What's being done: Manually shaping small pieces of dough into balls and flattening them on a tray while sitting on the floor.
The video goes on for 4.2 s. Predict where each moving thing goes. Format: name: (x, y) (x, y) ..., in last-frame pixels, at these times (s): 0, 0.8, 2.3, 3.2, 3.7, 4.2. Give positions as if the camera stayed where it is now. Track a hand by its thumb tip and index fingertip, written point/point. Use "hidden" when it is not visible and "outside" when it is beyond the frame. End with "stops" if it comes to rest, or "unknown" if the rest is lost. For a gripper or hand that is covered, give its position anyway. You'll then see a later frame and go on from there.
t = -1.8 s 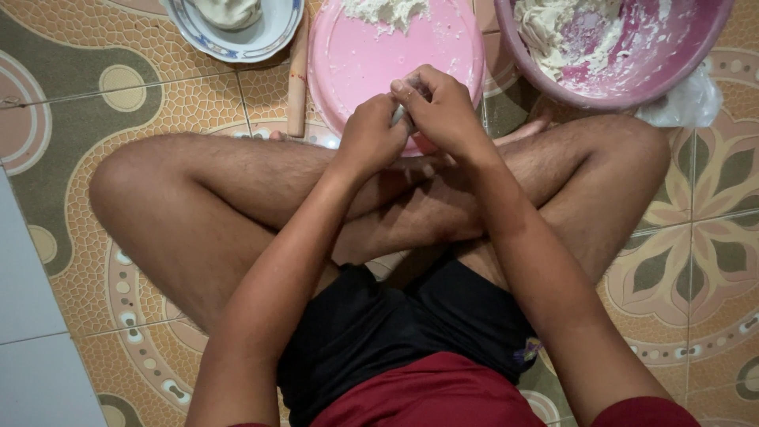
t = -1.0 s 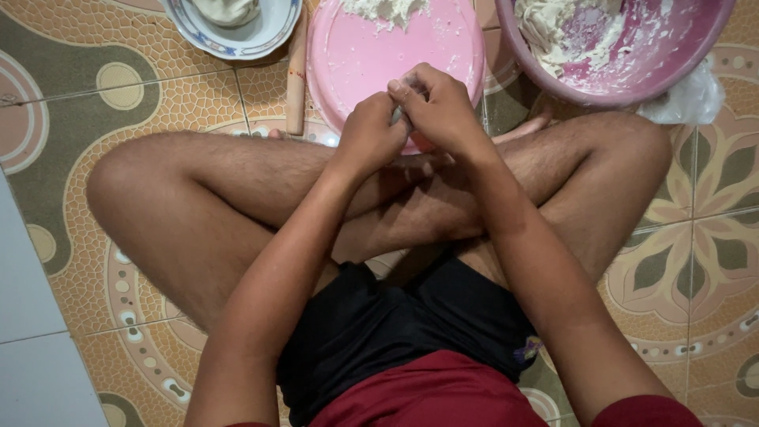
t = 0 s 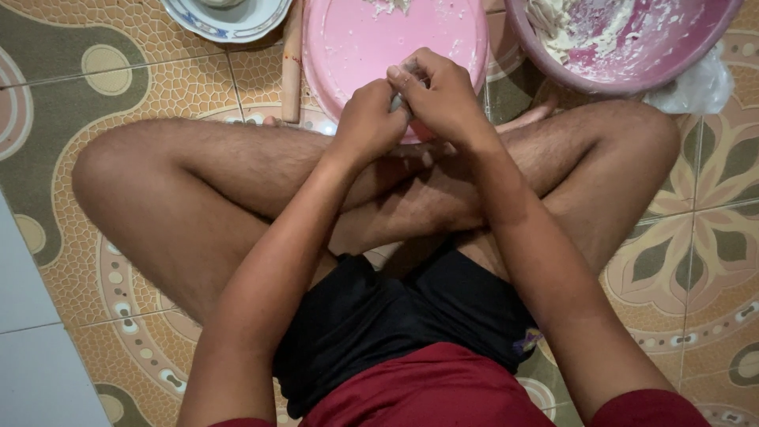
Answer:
left hand: (404, 101)/(397, 120) (403, 112)/(398, 116) (407, 117)/(409, 104) stops

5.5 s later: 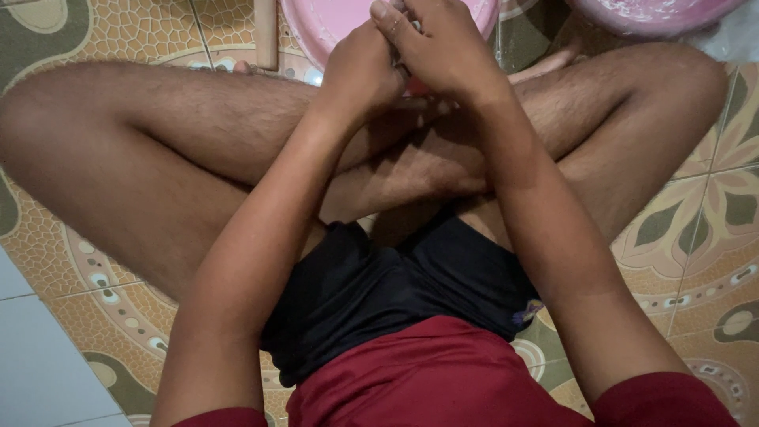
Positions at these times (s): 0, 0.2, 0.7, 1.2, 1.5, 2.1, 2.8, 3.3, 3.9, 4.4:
left hand: (402, 54)/(412, 24) (403, 57)/(409, 33) (403, 56)/(411, 26) (399, 61)/(409, 31) (407, 57)/(412, 30) (402, 53)/(409, 27) (404, 25)/(403, 8) outside (405, 13)/(399, 12) (401, 15)/(399, 8)
right hand: (384, 13)/(397, 25) (385, 12)/(395, 16) (385, 11)/(392, 20) (383, 9)/(398, 24) (382, 10)/(397, 27) (382, 8)/(396, 22) outside outside outside outside

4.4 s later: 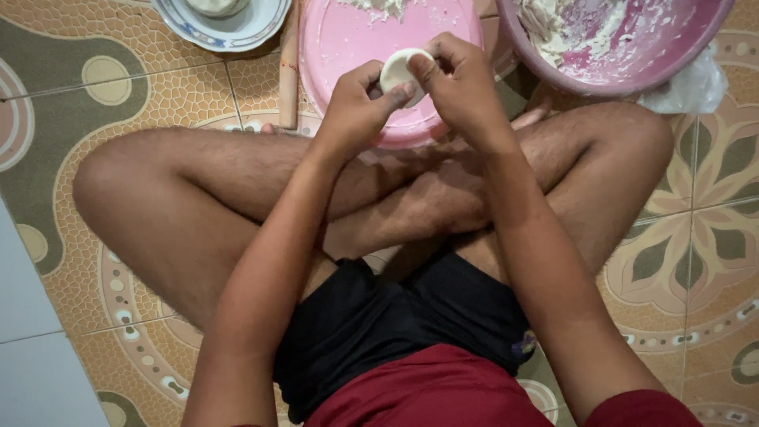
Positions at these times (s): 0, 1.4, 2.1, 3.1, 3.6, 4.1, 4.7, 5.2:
left hand: (406, 94)/(405, 88) (405, 80)/(407, 71) (402, 74)/(402, 71) (401, 68)/(406, 61) (403, 73)/(408, 71) (404, 71)/(411, 77) (407, 71)/(408, 75) (406, 71)/(408, 68)
right hand: (407, 61)/(417, 73) (404, 55)/(415, 64) (406, 55)/(413, 66) (402, 61)/(413, 54) (408, 54)/(419, 67) (413, 44)/(419, 64) (402, 53)/(415, 70) (403, 54)/(416, 72)

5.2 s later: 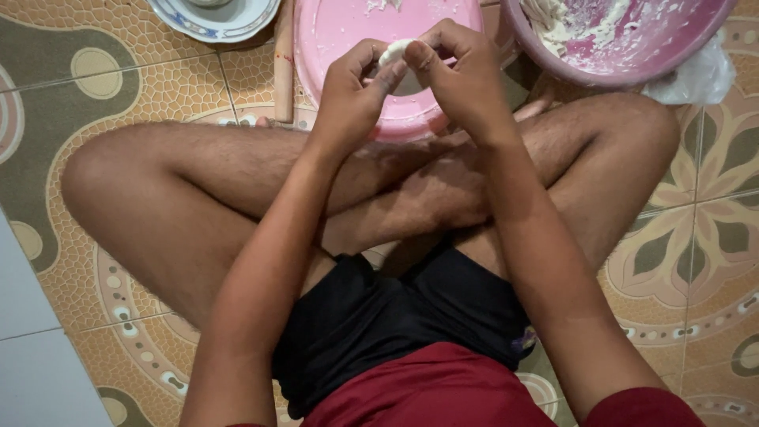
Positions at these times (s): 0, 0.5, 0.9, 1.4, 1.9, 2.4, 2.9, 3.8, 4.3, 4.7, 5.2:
small piece of white dough: (403, 64) (405, 64) (407, 59) (397, 75) (398, 60) (402, 55) (406, 64) (403, 55) (405, 67) (402, 79) (399, 67)
left hand: (406, 65)/(407, 62) (403, 70)/(403, 66) (405, 75)/(404, 63) (378, 71)/(391, 62) (392, 64)/(390, 46) (397, 59)/(393, 56) (395, 57)/(395, 40) (399, 74)/(396, 58) (409, 87)/(411, 76) (392, 72)/(405, 79) (398, 67)/(403, 62)
right hand: (403, 47)/(416, 66) (403, 52)/(413, 65) (408, 55)/(413, 59) (408, 59)/(400, 58) (401, 67)/(403, 70) (411, 55)/(410, 67) (400, 64)/(411, 70) (414, 57)/(416, 52) (414, 70)/(416, 50) (417, 61)/(412, 65) (416, 46)/(409, 58)

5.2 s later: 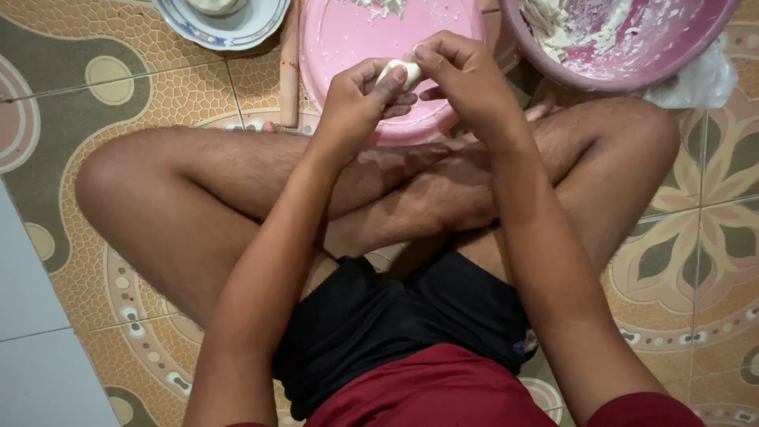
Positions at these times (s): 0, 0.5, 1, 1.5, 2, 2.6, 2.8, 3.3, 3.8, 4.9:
small piece of white dough: (402, 75) (401, 77) (403, 80) (403, 69) (407, 57) (408, 63) (404, 65) (402, 69) (402, 72) (408, 84)
right hand: (419, 54)/(412, 67) (404, 96)/(411, 79) (402, 102)/(408, 82) (409, 84)/(403, 80) (416, 61)/(417, 80) (409, 60)/(408, 66) (413, 48)/(404, 65) (410, 50)/(404, 67) (414, 48)/(406, 61) (415, 57)/(419, 86)

